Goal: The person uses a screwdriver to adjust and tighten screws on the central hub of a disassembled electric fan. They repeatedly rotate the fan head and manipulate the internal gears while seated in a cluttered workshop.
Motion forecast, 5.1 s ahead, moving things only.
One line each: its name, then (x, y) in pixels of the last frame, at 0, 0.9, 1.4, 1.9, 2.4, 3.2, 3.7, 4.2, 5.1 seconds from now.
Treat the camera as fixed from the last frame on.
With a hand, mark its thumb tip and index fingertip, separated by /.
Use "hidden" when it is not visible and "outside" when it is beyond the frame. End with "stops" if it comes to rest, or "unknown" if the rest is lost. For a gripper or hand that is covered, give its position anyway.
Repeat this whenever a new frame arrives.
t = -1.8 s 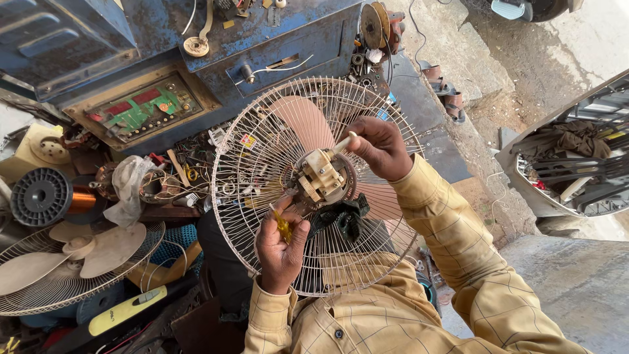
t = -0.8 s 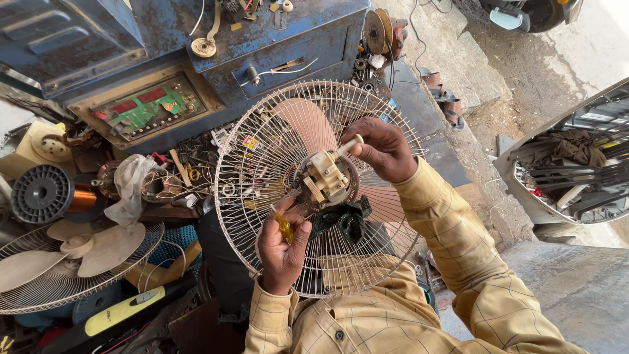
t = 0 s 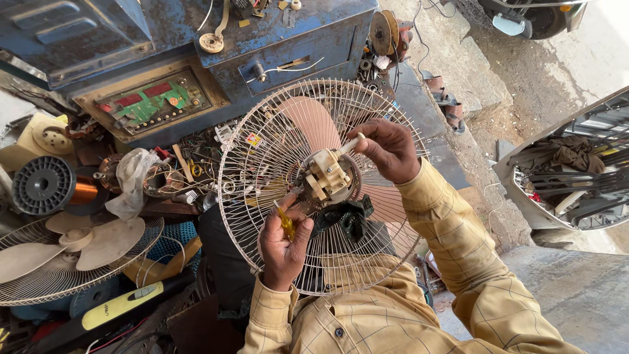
yellow-handled screwdriver: (286, 222) (286, 223) (286, 223) (275, 214) (369, 253) (362, 216) (272, 213) (279, 192) (296, 161)
dark green rag: (345, 215) (345, 215) (345, 215) (345, 215) (345, 215) (367, 199) (289, 190) (300, 183) (305, 137)
left hand: (309, 222)/(293, 195) (310, 223)/(293, 195) (309, 223)/(294, 197) (290, 220)/(279, 192) (372, 251)/(357, 217) (347, 202)/(343, 178) (291, 198)/(283, 185) (298, 192)/(300, 184) (317, 161)/(295, 172)
right hand: (360, 145)/(350, 136) (367, 145)/(352, 128) (369, 143)/(356, 138) (376, 156)/(355, 121) (367, 181)/(346, 124) (369, 177)/(349, 136) (364, 183)/(347, 146) (363, 185)/(347, 146) (357, 185)/(342, 147)

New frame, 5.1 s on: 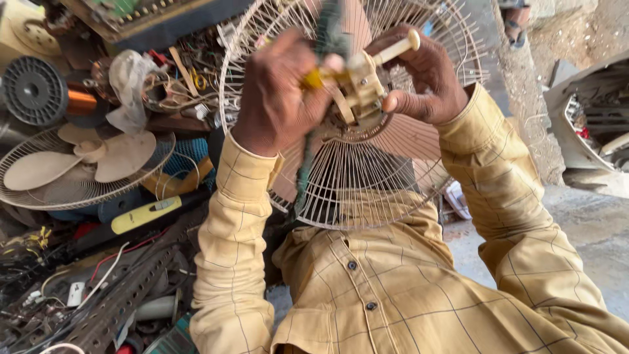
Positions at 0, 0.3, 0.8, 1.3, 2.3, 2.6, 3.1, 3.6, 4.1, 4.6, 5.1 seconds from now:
yellow-handled screwdriver: (316, 78) (312, 96) (317, 149) (335, 165) (365, 140) (308, 128) (303, 134) (326, 153) (349, 171) (371, 189) (363, 172)
dark green rag: (329, 44) (344, 84) (322, 135) (329, 147) (338, 111) (313, 105) (301, 114) (319, 149) (345, 155) (352, 159) (369, 161)
left hand: (343, 80)/(313, 92) (334, 98)/(336, 102) (314, 132)/(322, 114) (318, 159)/(329, 132) (343, 135)/(340, 127) (316, 125)/(311, 109) (318, 133)/(288, 99) (322, 159)/(307, 121) (364, 178)/(379, 159) (367, 190)/(380, 147) (362, 192)/(369, 147)
right hand: (391, 115)/(376, 61) (399, 115)/(382, 64) (407, 109)/(389, 58) (400, 102)/(388, 51) (384, 108)/(367, 58) (386, 109)/(369, 60) (384, 110)/(369, 44) (390, 107)/(371, 52) stops

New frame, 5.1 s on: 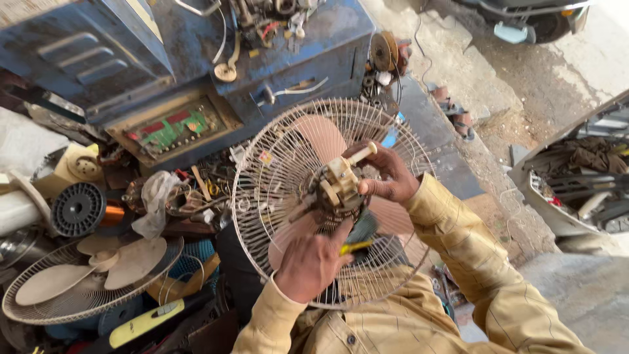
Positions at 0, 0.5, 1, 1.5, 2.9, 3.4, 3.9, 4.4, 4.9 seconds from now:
yellow-handled screwdriver: (354, 247) (328, 239) (317, 226) (306, 212) (311, 212) stops
left hand: (356, 266)/(355, 224) (317, 252)/(316, 235) (312, 202)/(311, 190) (326, 205)/(314, 184) stops
right hand: (363, 192)/(346, 157) (363, 190)/(346, 157) (362, 190)/(345, 158) (380, 156)/(366, 145) (379, 150)/(367, 146) (376, 151)/(366, 141) (379, 150)/(368, 143) (380, 151)/(368, 146) (383, 148)/(369, 151)

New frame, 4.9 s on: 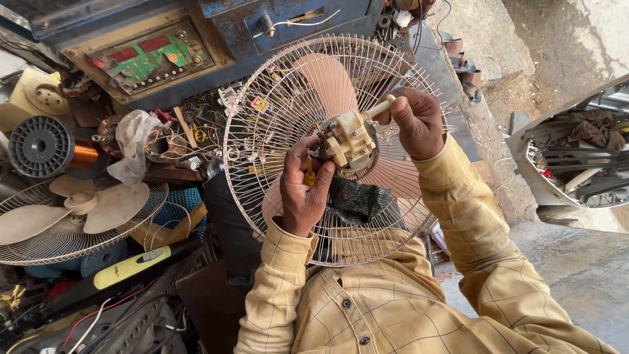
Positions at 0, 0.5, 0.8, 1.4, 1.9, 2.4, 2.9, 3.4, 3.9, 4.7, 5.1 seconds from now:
yellow-handled screwdriver: (310, 173) (311, 174) (311, 173) (310, 173) (310, 173) (311, 174) (311, 173) (310, 173) (311, 173) (295, 166) (311, 186)
left hand: (331, 165)/(318, 139) (331, 166)/(318, 138) (332, 165)/(318, 139) (332, 165)/(318, 138) (332, 166)/(318, 139) (333, 166)/(319, 139) (333, 164)/(320, 138) (331, 166)/(317, 139) (333, 165)/(318, 138) (302, 180)/(291, 151) (317, 189)/(302, 180)
right hand: (398, 103)/(380, 106) (395, 106)/(378, 101) (395, 106)/(379, 102) (396, 106)/(378, 98) (398, 102)/(379, 100) (401, 106)/(382, 98) (399, 103)/(381, 102) (399, 104)/(380, 100) (392, 110)/(377, 100) (388, 148)/(381, 78) (388, 147)/(387, 72)

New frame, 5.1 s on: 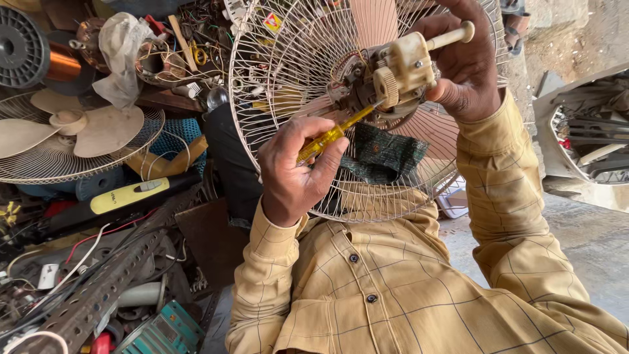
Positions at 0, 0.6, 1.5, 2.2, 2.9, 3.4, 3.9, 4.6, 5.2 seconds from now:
fan head with wire guard, pink blades and exposed motor: (385, 84) (374, 81) (373, 92) (356, 95) (375, 91) (382, 86) (375, 95) (365, 97) (373, 91)
yellow-handled screwdriver: (334, 134) (329, 112) (312, 114) (286, 108) (344, 72) (341, 88) (339, 105) (327, 132) (339, 129)
left hand: (341, 138)/(324, 126) (364, 107)/(357, 101) (339, 111)/(340, 104) (312, 111)/(315, 102) (391, 90)/(343, 21) (405, 83)/(377, 28) (370, 103)/(339, 51) (362, 131)/(323, 82) (371, 122)/(334, 78)
right hand: (433, 96)/outside (410, 115)/(449, 4) (377, 137)/(432, 54) (364, 130)/(392, 58) unknown

